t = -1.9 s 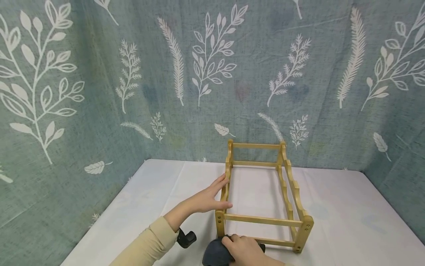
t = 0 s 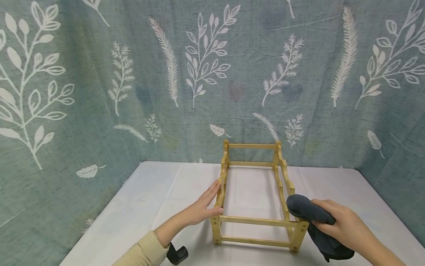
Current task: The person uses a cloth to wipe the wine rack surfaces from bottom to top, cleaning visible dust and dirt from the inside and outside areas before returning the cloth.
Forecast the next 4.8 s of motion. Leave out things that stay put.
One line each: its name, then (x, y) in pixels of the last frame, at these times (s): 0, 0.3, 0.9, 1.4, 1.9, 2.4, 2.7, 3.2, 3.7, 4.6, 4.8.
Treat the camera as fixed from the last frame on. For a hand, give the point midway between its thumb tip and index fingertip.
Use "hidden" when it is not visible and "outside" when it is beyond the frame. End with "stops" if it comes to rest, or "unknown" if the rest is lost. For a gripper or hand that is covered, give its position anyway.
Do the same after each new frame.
wooden wine rack: (254, 194) (255, 196) (259, 206) stops
dark blue-gray cloth: (319, 225) (321, 229) (326, 234) (258, 171) (239, 173) (265, 174) (257, 175) (238, 175) (260, 171) (243, 158) (238, 157)
left hand: (214, 194) (215, 196) (215, 205) (223, 198) (222, 201) stops
right hand: (302, 212) (304, 216) (311, 222) (250, 167) (230, 172) (257, 171) (247, 172) (228, 173) (254, 169) (236, 151) (232, 149)

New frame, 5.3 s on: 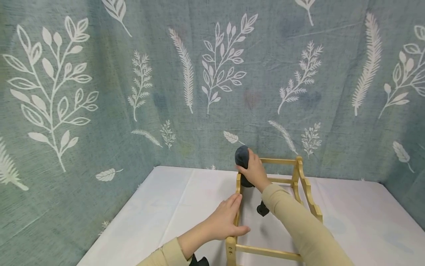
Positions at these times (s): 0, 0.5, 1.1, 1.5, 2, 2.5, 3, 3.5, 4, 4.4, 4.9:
dark blue-gray cloth: (244, 163) (249, 165) (282, 167) (255, 166) (262, 166) (286, 166) (310, 142) (320, 189) (319, 191) (325, 201) (343, 224)
right hand: (235, 157) (241, 153) (277, 152) (247, 153) (254, 154) (280, 153) (304, 129) (300, 175) (298, 179) (300, 189) (312, 211)

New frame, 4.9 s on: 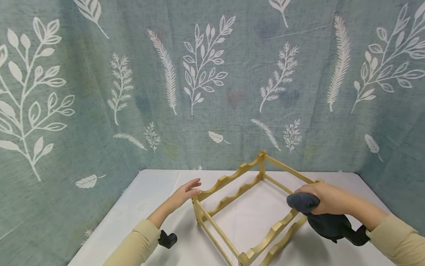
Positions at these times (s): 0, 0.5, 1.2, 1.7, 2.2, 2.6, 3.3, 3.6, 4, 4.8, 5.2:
wooden wine rack: (258, 207) (261, 207) (260, 203) (258, 195) stops
dark blue-gray cloth: (319, 214) (349, 191) (335, 198) (330, 213) (332, 206) (329, 207) (322, 209) (322, 208) (323, 214) (318, 209) (321, 208)
left hand: (193, 183) (212, 199) (221, 223) (201, 200) stops
right hand: (291, 204) (326, 175) (315, 183) (310, 193) (317, 189) (311, 186) (309, 203) (313, 204) (314, 203) (302, 202) (307, 204)

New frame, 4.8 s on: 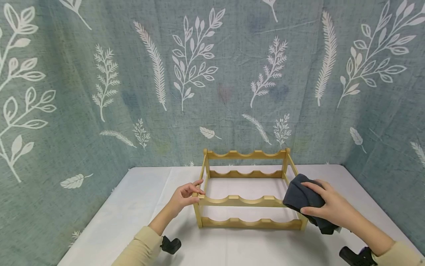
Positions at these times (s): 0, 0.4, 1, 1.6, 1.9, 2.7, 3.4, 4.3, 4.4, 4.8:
dark blue-gray cloth: (307, 201) (310, 200) (269, 231) (223, 241) (215, 238) (240, 236) (273, 240) (288, 248) (272, 249) (210, 245)
right hand: (292, 195) (297, 196) (255, 230) (210, 241) (201, 237) (227, 236) (262, 242) (277, 248) (261, 248) (201, 240)

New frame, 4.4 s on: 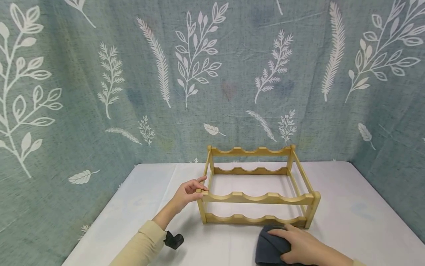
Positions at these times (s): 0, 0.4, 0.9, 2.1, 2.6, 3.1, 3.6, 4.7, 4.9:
dark blue-gray cloth: (276, 246) (213, 241) (234, 241) (310, 243) (276, 230) (217, 210) (227, 207) (306, 212) (310, 213)
right hand: (265, 245) (205, 236) (225, 235) (301, 240) (265, 229) (206, 211) (217, 209) (297, 215) (303, 217)

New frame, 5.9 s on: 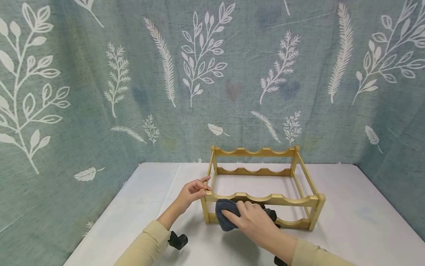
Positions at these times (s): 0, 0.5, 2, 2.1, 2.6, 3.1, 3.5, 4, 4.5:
dark blue-gray cloth: (234, 214) (242, 211) (325, 232) (323, 235) (331, 227) (324, 231) (304, 243) (224, 238) (209, 223)
right hand: (224, 216) (232, 211) (316, 235) (315, 235) (321, 220) (314, 229) (295, 241) (215, 237) (199, 219)

